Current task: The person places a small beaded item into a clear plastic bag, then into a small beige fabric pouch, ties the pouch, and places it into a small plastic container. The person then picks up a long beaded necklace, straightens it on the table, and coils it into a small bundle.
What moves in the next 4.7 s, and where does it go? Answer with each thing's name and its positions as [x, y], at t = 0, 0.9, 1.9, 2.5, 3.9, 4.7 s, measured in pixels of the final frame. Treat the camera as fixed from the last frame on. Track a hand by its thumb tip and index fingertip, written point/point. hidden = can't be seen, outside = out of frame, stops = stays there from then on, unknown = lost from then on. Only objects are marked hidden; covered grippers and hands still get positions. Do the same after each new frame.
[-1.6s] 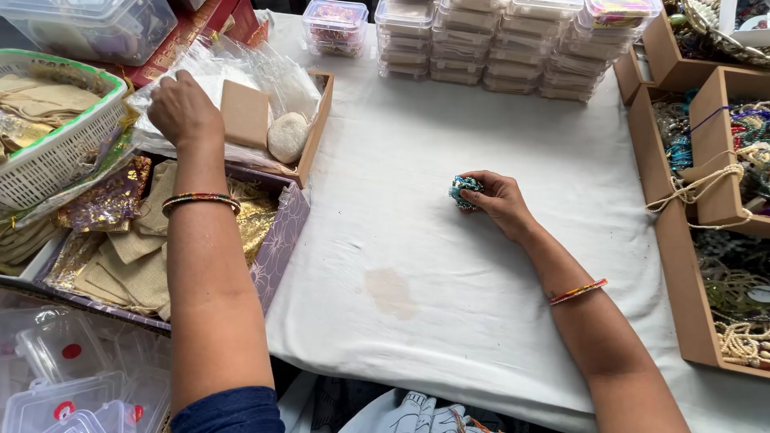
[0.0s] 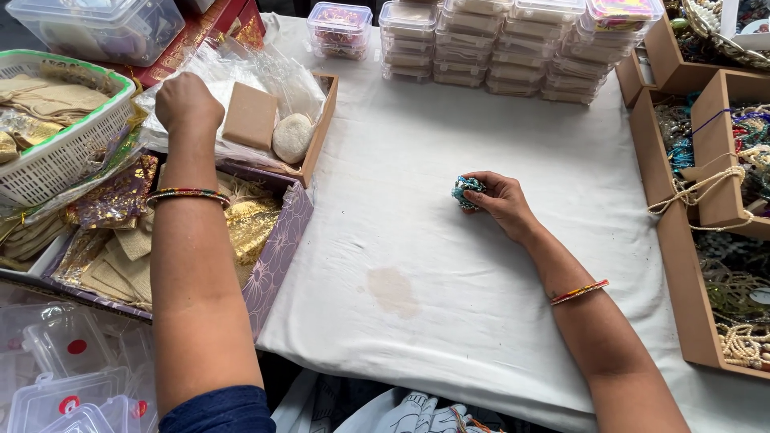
turquoise beaded bundle: [468, 192] [468, 194] [478, 188] [512, 175] [489, 181] [470, 194]
small clear plastic bag: hidden hidden [438, 150] [426, 175] [445, 151] [457, 171]
left hand: [204, 109]/[191, 104] [204, 102]/[184, 103] [445, 177]/[451, 163] [451, 184]/[451, 190] [451, 180]/[448, 182] [463, 176]/[459, 162]
right hand: [466, 191]/[460, 180] [466, 193]/[459, 180] [478, 187]/[474, 173] [510, 172]/[513, 159] [484, 185]/[486, 165] [473, 196]/[468, 183]

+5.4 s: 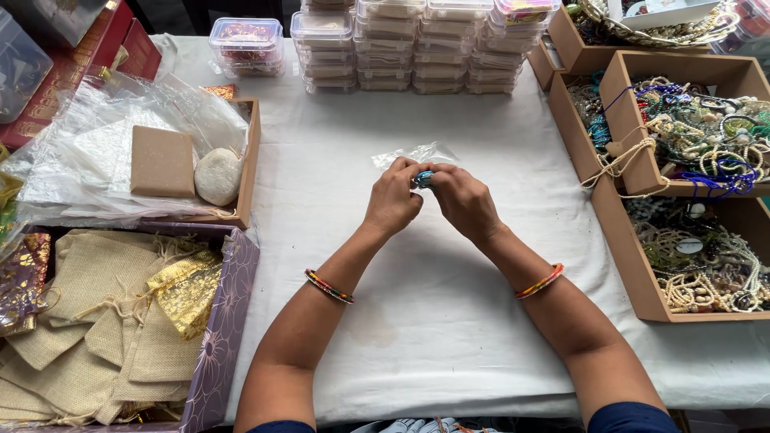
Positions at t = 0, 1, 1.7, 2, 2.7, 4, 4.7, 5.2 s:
turquoise beaded bundle: [422, 179] [442, 180] [408, 179] [400, 180] [408, 190] [438, 185] [415, 169] [418, 189]
small clear plastic bag: [415, 161] [437, 148] [433, 150] [426, 166] [437, 168] [457, 159] [430, 162] [422, 180]
left hand: [415, 191]/[429, 171] [397, 163]/[383, 125] [409, 171]/[412, 164] [397, 161]/[405, 160] [406, 168]/[411, 168] [416, 181]/[423, 171] [415, 175]/[411, 164] [427, 208]/[413, 185]
right hand: [430, 182]/[433, 178] [459, 139]/[468, 141] [455, 159]/[481, 115] [459, 158]/[457, 151] [459, 164]/[459, 157] [455, 168]/[457, 166] [430, 178]/[432, 160] [426, 192]/[426, 187]

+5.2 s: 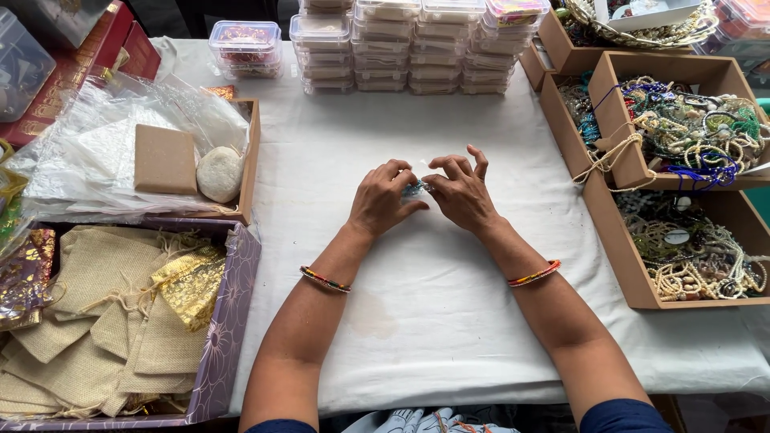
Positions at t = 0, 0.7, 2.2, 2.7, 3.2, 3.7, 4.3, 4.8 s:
small clear plastic bag: [420, 179] [437, 160] [424, 170] [420, 178] [419, 180] [423, 180] stops
beige fabric drawstring pouch: [102, 268] [102, 268] [102, 268] [102, 268] [102, 268] [102, 268] [129, 244] [162, 130]
left hand: [425, 206]/[412, 183] [420, 179]/[415, 164] [411, 171]/[411, 167] [416, 174]/[409, 172] [419, 185]/[412, 167] [391, 177]/[377, 157] [175, 261]/[167, 238] [116, 124]/[106, 118]
right hand: [424, 190]/[424, 185] [446, 169]/[439, 148] [433, 171]/[431, 146] [436, 166]/[427, 165] [430, 178]/[426, 165] [431, 180]/[426, 172] stops

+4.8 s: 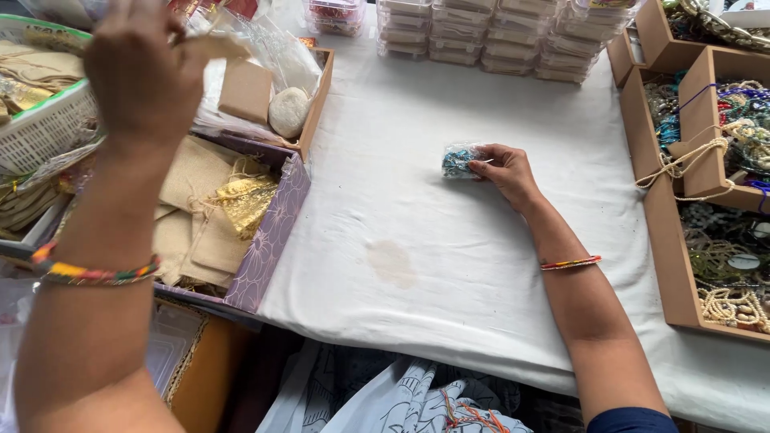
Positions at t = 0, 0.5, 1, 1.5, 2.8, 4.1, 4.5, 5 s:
turquoise beaded bundle: [458, 162] [511, 130] [519, 132] [490, 146] hidden hidden hidden hidden
small clear plastic bag: [463, 161] [518, 129] [525, 132] [498, 145] [481, 169] hidden hidden hidden
beige fabric drawstring pouch: [211, 48] [465, 159] [442, 86] [450, 127] [434, 129] [460, 144] [461, 138] [468, 143]
left hand: [186, 49]/[180, 43] [433, 176]/[442, 161] [444, 136]/[439, 132] [448, 170]/[444, 162] [463, 168]/[476, 158] [441, 150]/[444, 144] [462, 145]/[460, 141] [470, 156]/[465, 143]
right hand: [472, 162]/[469, 152] [522, 136]/[525, 131] [530, 138]/[534, 132] [506, 150]/[510, 146] [474, 164]/[481, 164] [468, 169]/[477, 145] [475, 159]/[477, 150] [477, 157]/[476, 149]

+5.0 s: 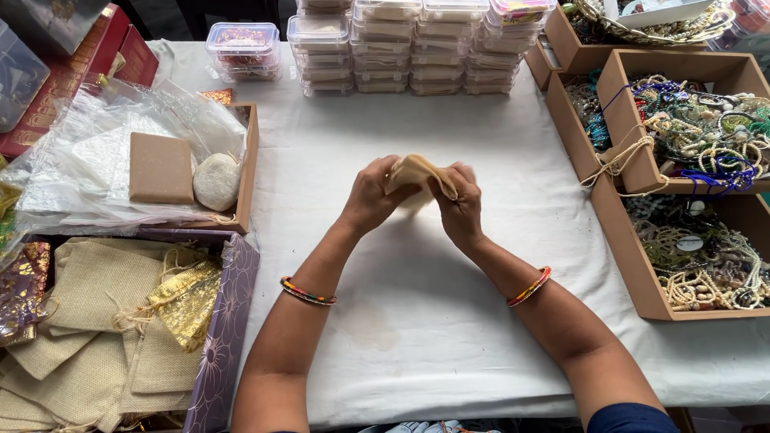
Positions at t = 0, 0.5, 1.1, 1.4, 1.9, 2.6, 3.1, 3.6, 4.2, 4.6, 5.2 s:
beige fabric drawstring pouch: [417, 180] [398, 187] [400, 184] [395, 172] [394, 186] [396, 178] [401, 174] [401, 174] [402, 181] [402, 189] [407, 190]
left hand: [419, 184]/[411, 172] [379, 206]/[383, 193] [405, 215]/[407, 206] [411, 210]/[409, 201] [368, 224]/[372, 214] [402, 205]/[404, 184] [396, 203]/[413, 177] [394, 204]/[414, 180] [400, 192]/[392, 188] [397, 194]/[391, 193] [405, 212]/[400, 195]
right hand: [426, 183]/[423, 175] [435, 201]/[427, 194] [438, 195]/[438, 195] [422, 203]/[416, 199] [403, 226]/[402, 207] [419, 210]/[404, 204] [428, 209]/[407, 188] [415, 209]/[411, 201] [417, 202]/[419, 196] [414, 205]/[420, 201] [416, 205]/[414, 190]

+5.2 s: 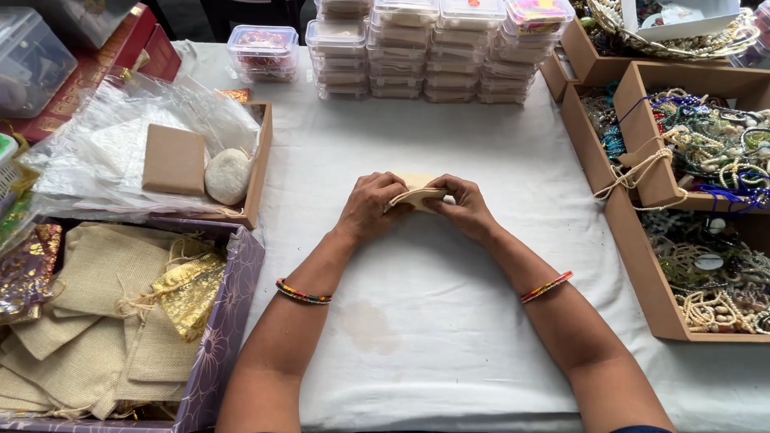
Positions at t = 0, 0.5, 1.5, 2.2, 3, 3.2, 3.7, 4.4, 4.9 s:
beige fabric drawstring pouch: [416, 191] [415, 191] [416, 204] [419, 207] [421, 186] [411, 182] [420, 195] [418, 189] [422, 188]
left hand: [413, 212]/[409, 196] [412, 208]/[406, 202] [420, 204]/[407, 196] [425, 206]/[413, 200] [417, 192]/[415, 184] [417, 192]/[411, 181] [427, 199]/[414, 195] [418, 182]/[412, 182] [416, 182]/[410, 181]
right hand: [425, 206]/[423, 191] [420, 208]/[423, 200] [422, 198]/[430, 193] [422, 192]/[425, 191] [420, 199]/[427, 161] [414, 195]/[421, 180] [429, 185]/[437, 166] [419, 195]/[425, 168] [420, 198]/[433, 163]

